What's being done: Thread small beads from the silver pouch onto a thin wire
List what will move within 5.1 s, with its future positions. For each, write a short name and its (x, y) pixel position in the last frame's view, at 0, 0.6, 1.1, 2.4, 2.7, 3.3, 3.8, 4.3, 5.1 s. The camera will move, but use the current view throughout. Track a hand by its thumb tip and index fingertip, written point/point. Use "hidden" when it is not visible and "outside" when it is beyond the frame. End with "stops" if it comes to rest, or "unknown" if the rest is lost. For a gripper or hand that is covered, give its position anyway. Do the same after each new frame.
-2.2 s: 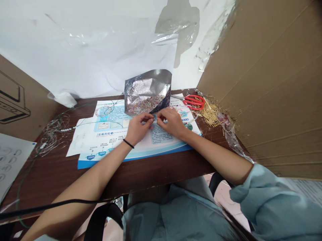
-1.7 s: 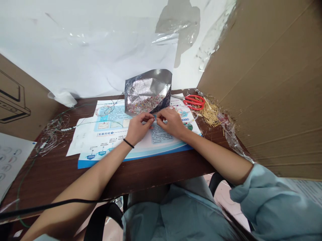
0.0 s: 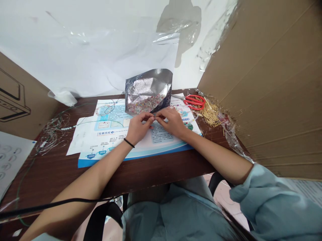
thin green wire: (116, 122) (116, 122) (115, 122) (107, 121) (111, 122) (114, 122) (110, 121) stops
left hand: (154, 118)/(154, 119) (154, 116)/(154, 122) (143, 108)/(144, 117) (129, 101)/(134, 105) (142, 105)/(146, 113) (153, 116)/(151, 122) (143, 117)/(144, 119) (143, 115)/(144, 115) (140, 111)/(141, 109)
right hand: (156, 117)/(156, 119) (155, 118)/(155, 119) (157, 117)/(157, 119) (162, 126)/(161, 127) (163, 112)/(160, 115) (155, 119)/(155, 121) (158, 119)/(156, 121) (157, 121)/(154, 123) (157, 122)/(154, 124)

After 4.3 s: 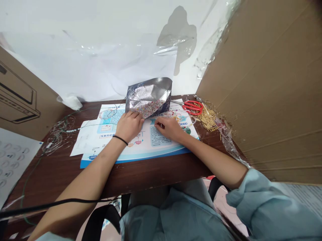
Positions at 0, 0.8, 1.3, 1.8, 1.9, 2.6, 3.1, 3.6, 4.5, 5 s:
left hand: (144, 119)/(145, 119) (141, 116)/(142, 114) (150, 119)/(148, 118) (155, 122)/(153, 121) (155, 123)/(153, 121) (156, 122)/(153, 122) (156, 123)/(154, 122) (157, 121)/(155, 123) (157, 121)/(152, 127) (131, 103)/(131, 109)

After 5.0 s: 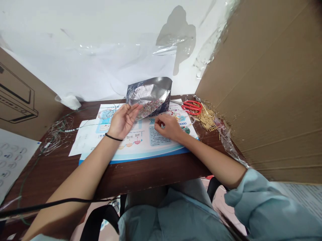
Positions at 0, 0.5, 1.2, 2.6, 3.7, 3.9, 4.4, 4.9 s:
thin green wire: (107, 124) (102, 124) (115, 125) (111, 124) (111, 125) (111, 124) (116, 125) (116, 125)
left hand: (130, 103)/(129, 109) (118, 102)/(124, 107) (146, 120)/(147, 126) (142, 119)/(144, 119) (141, 120)/(144, 120) (140, 116)/(143, 113) (153, 119)/(150, 118) (155, 121)/(151, 120)
right hand: (157, 124)/(156, 126) (157, 126)/(156, 127) (161, 117)/(158, 121) (154, 123)/(154, 126) (153, 126)/(152, 128) (154, 125)/(153, 127) (156, 118)/(155, 121) (157, 119)/(155, 122)

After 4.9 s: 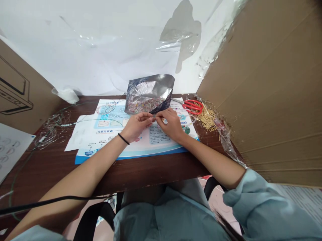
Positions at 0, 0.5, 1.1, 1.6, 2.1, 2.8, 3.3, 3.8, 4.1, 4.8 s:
left hand: (155, 119)/(152, 117) (156, 118)/(153, 117) (156, 118)/(155, 117) (155, 117)/(155, 120) (155, 116)/(155, 120) (155, 116)/(155, 120) (154, 116)/(154, 122) (154, 116)/(155, 120) (153, 117)/(151, 125) (154, 120)/(155, 118)

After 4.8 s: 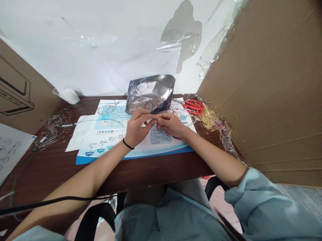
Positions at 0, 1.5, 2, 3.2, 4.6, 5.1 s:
left hand: (155, 120)/(156, 118) (137, 112)/(144, 107) (144, 113)/(144, 118) (154, 115)/(151, 115) (156, 117)/(153, 116) (157, 119)/(154, 117)
right hand: (157, 120)/(155, 121) (156, 118)/(153, 120) (153, 121)/(151, 124) (159, 115)/(156, 111) (158, 118)/(157, 121) (158, 118)/(157, 121)

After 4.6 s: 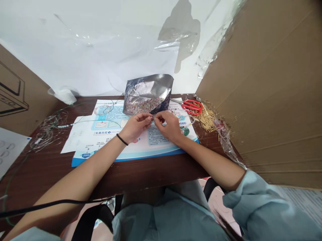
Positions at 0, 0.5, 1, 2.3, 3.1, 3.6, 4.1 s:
thin green wire: (113, 121) (114, 121) (113, 121) (113, 121) (114, 121) (112, 122) (99, 123)
left hand: (154, 118)/(151, 117) (155, 120)/(152, 118) (154, 119)/(152, 117) (155, 119)/(152, 118) (155, 117)/(152, 122) (145, 108)/(141, 114) (120, 98)/(121, 104)

